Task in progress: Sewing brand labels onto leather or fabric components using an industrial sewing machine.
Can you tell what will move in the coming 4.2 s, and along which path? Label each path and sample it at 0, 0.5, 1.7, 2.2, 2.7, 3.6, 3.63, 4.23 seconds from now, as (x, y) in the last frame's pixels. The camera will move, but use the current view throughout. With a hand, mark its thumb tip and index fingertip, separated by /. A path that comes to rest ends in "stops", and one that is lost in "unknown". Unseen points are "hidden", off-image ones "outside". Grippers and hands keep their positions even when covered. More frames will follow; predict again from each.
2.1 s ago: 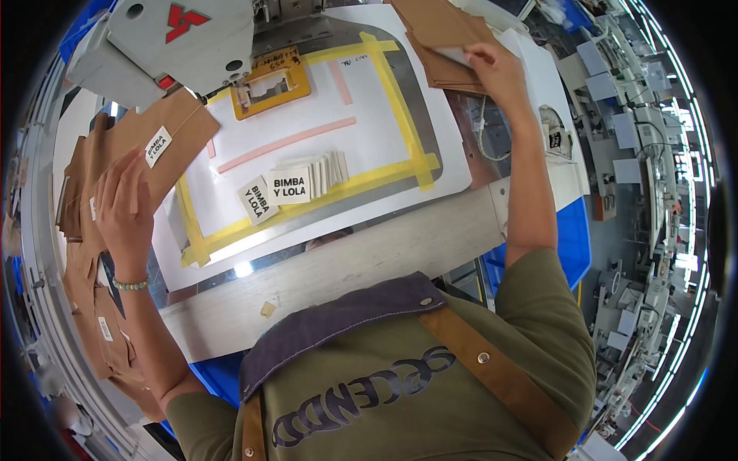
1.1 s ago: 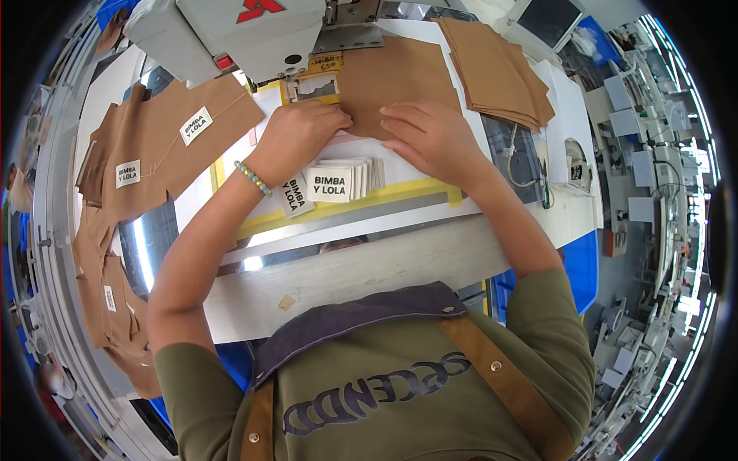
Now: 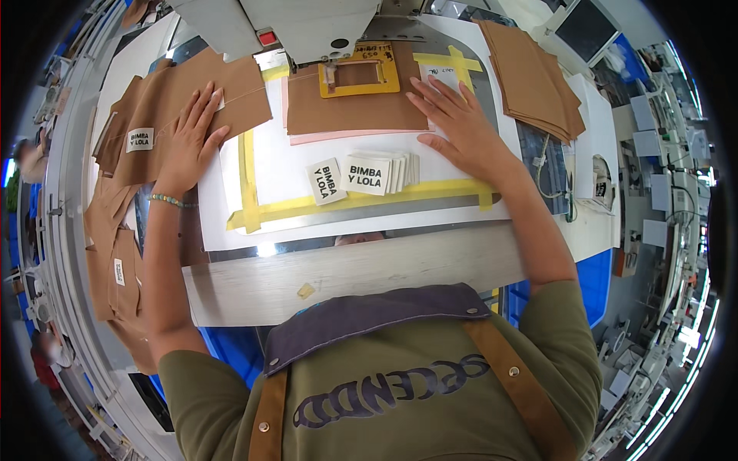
white BIMBA Y LOLA label: (326, 181) (326, 181) (326, 181) (326, 181) (326, 181) (310, 132) (315, 131) (344, 136)
left hand: (225, 129)/(220, 91) (296, 170)/(302, 122) (292, 168)/(300, 128) (291, 165)/(296, 124) (305, 223)/(331, 189) (307, 172)/(283, 118) (312, 162)/(292, 112) (320, 135)/(321, 118)
right hand: (418, 138)/(412, 95) (424, 139)/(419, 93) (424, 156)/(420, 104) (427, 164)/(417, 117) (432, 157)/(422, 123) (346, 142)/(331, 133) (351, 141)/(335, 130) (362, 127)/(358, 113)

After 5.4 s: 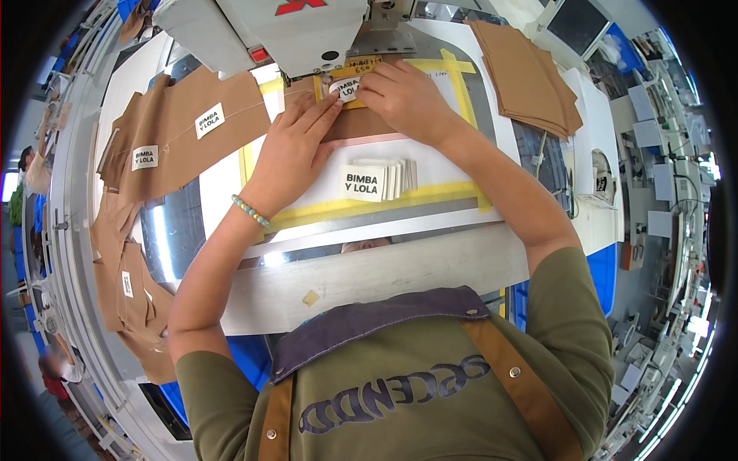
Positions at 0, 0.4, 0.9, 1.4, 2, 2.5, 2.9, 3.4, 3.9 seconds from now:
white BIMBA Y LOLA label: (347, 90) (349, 89) (340, 90) (344, 91) (336, 83) (345, 74) (345, 74) (318, 90) (318, 91)
left hand: (332, 142)/(338, 102) (338, 137)/(339, 93) (334, 131)/(333, 96) (301, 142)/(300, 114) (287, 131)/(286, 103) (288, 137)/(287, 99) (309, 129)/(315, 89) (313, 129)/(319, 101) (312, 131)/(321, 101)
right hand: (372, 103)/(363, 96) (370, 119)/(368, 95) (356, 112)/(350, 95) (357, 109)/(344, 97) (348, 103)/(339, 90) (384, 85)/(377, 66) (441, 49)/(438, 41) (430, 58)/(427, 50) (430, 62)/(425, 54)

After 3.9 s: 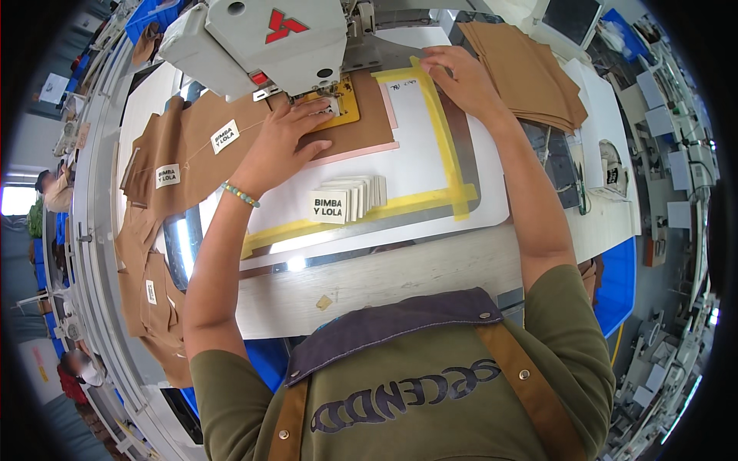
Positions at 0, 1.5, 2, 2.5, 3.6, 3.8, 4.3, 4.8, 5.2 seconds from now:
brown fabric panel: (340, 124) (348, 117) (306, 127) (233, 134) (246, 133) stops
brown fabric panel: hidden hidden (528, 76) (527, 72) (389, 113) (356, 115) (349, 118) (355, 122) (353, 122)
brown fabric panel with label: (224, 137) (224, 137) (223, 144) (180, 142) (183, 154) stops
white BIMBA Y LOLA label: (324, 106) (337, 99) (292, 125) (221, 139) (231, 134) stops
left hand: (321, 144)/(328, 115) (297, 141)/(295, 113) (256, 162)/(255, 160) (188, 171)/(187, 163) (328, 151)/(334, 146) (294, 154)/(299, 148) (310, 179)/(312, 142) (314, 181)/(308, 142) (310, 189)/(306, 149)
right hand: (429, 69)/(424, 62) (400, 132)/(397, 118) (441, 114)/(441, 105) (514, 103)/(509, 98) (423, 148)/(412, 138) (432, 144)/(420, 119) (415, 139)/(411, 100) (423, 151)/(412, 107) (428, 168)/(412, 128)

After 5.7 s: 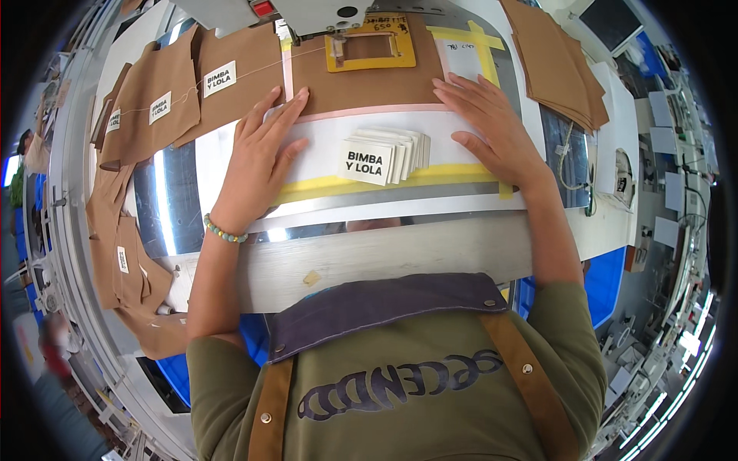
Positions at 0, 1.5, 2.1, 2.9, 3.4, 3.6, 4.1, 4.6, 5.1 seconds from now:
white BIMBA Y LOLA label: (366, 163) (361, 161) (385, 140) (372, 144) (366, 139) (361, 137) (351, 59) (358, 53) (362, 53)
left hand: (306, 142)/(307, 94) (309, 155)/(314, 115) (370, 168)/(378, 106) (365, 166)/(361, 130) (361, 159)/(356, 126) (358, 150)/(356, 122) (326, 90)/(320, 56) (345, 104)/(352, 60) (334, 90)/(343, 59)
right hand: (449, 135)/(437, 90) (377, 186)/(376, 170) (404, 158)/(405, 139) (386, 163)/(384, 142) (392, 155)/(386, 137) (387, 151)/(385, 134) (390, 67)/(380, 61) (390, 69)/(380, 56) (386, 79)/(387, 59)

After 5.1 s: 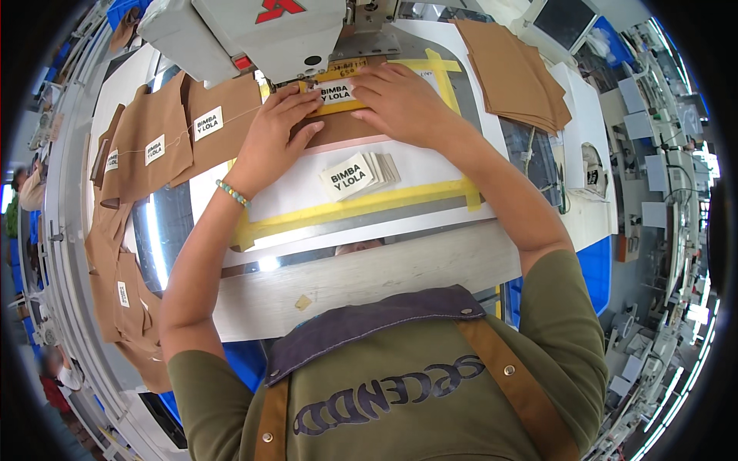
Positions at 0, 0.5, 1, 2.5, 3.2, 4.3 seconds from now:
white BIMBA Y LOLA label: (334, 92) (325, 95) (326, 94) (329, 76) (304, 96) (293, 87)
left hand: (312, 128)/(318, 99) (310, 128)/(316, 104) (338, 261)/(348, 249) (291, 129)/(295, 92) (302, 132)/(310, 103) (269, 120)/(258, 86)
right hand: (357, 114)/(357, 95) (343, 121)/(335, 102) (337, 124)/(328, 106) (425, 59)/(418, 50) (427, 62)/(424, 55) (394, 83)/(384, 72)

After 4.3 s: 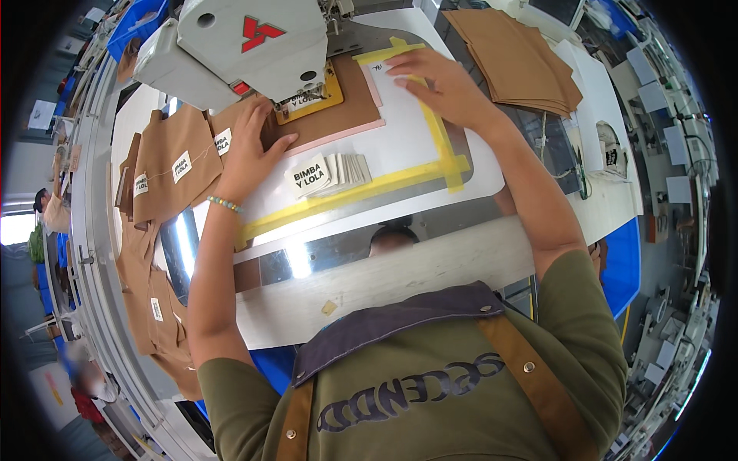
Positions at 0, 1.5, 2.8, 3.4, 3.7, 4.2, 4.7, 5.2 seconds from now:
brown fabric panel: (228, 136) (183, 161) (181, 243) stops
brown fabric panel: (325, 113) (223, 146) (226, 145) (219, 148) stops
brown fabric panel: (510, 60) (510, 60) (508, 52) (426, 77) (385, 81) (345, 120) stops
white BIMBA Y LOLA label: (304, 99) (212, 161) (218, 153) stops
left hand: (286, 133)/(271, 102) (193, 197)/(189, 196) (246, 166)/(232, 136) (298, 165)/(304, 134) (321, 160)/(333, 127) (295, 184)/(303, 149) (299, 192)/(302, 150) (297, 194)/(304, 159)
right hand: (401, 85)/(391, 75) (508, 82)/(505, 73) (519, 74)/(515, 67) (404, 127)/(392, 124) (359, 138)/(352, 131) (430, 139)/(412, 114) (420, 150)/(400, 114) (425, 148)/(407, 111)

